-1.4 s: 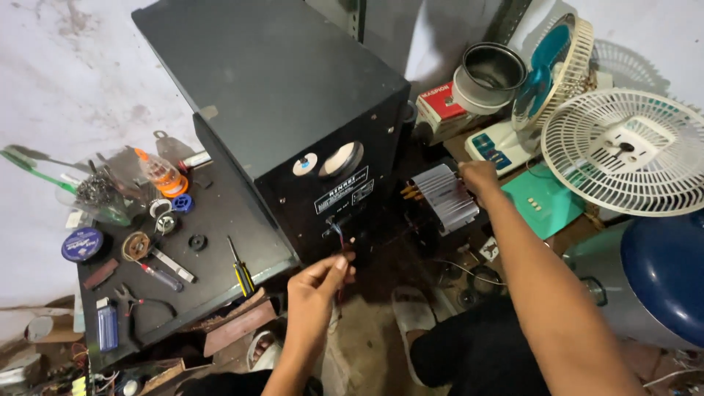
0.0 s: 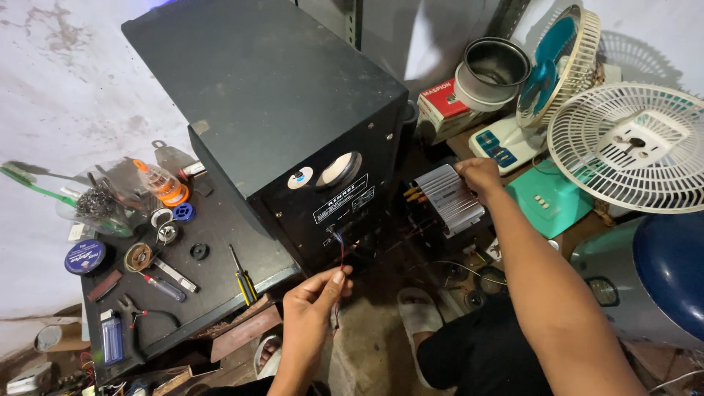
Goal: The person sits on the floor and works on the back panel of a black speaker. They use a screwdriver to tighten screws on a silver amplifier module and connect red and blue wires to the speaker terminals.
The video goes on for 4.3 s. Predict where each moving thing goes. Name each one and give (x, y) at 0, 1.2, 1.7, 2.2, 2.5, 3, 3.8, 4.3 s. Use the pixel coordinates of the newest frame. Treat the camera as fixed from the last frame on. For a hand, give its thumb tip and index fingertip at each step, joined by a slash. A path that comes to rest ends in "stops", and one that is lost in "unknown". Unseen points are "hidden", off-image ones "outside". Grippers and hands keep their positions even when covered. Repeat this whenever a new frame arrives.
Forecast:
red and blue speaker wire bundle: (342, 253) (352, 261) (360, 254) (350, 246) (345, 241) stops
left hand: (341, 275)/(348, 269) (367, 288)/(379, 292) (371, 310)/(359, 316) (258, 283)/(267, 271) (261, 286)/(269, 277) (299, 292)/(281, 278) (325, 269)/(274, 253) (324, 268)/(277, 250)
right hand: (457, 166)/(456, 168) (441, 169)/(443, 171) (375, 209)/(392, 203) (340, 244)/(341, 236) (336, 243)/(334, 239) (336, 243)/(333, 241) (340, 250)/(339, 239) (341, 248)/(339, 240)

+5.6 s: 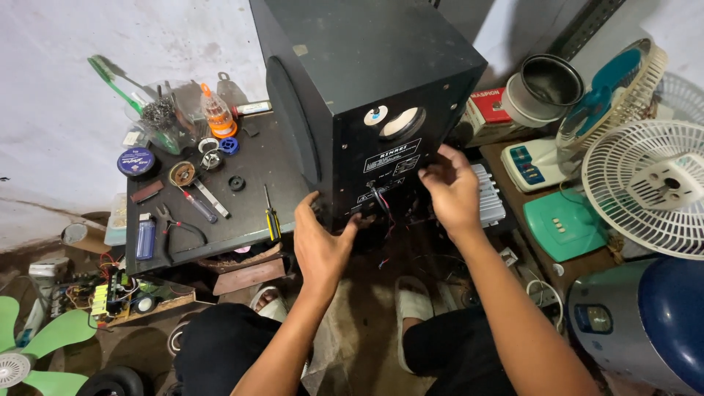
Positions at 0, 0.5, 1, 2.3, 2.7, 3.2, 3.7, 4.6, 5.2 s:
left hand: (359, 221)/(315, 194) (358, 220)/(315, 195) (357, 220)/(314, 196) (357, 217)/(316, 197) (355, 218)/(315, 197) (349, 218)/(313, 196) (349, 240)/(322, 223) (389, 254)/(378, 246) (402, 267)/(399, 262)
right hand: (424, 174)/(437, 152) (413, 182)/(424, 158) (415, 181)/(425, 159) (413, 183)/(420, 165) (403, 207)/(416, 197) (409, 204)/(415, 195) (422, 197)/(424, 186) stops

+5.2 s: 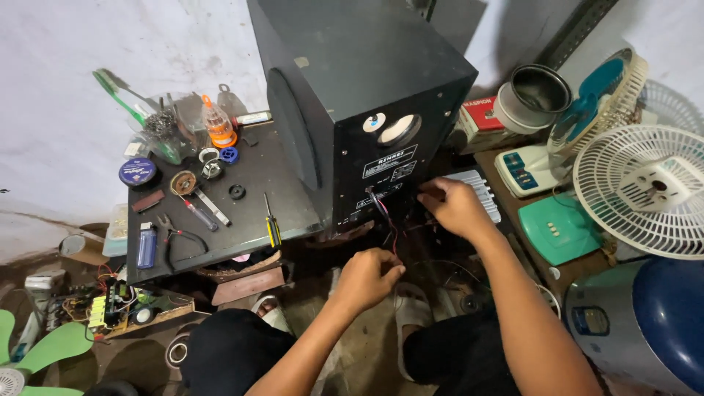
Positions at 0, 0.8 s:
left hand: (402, 271)/(399, 266) (356, 253)/(351, 254)

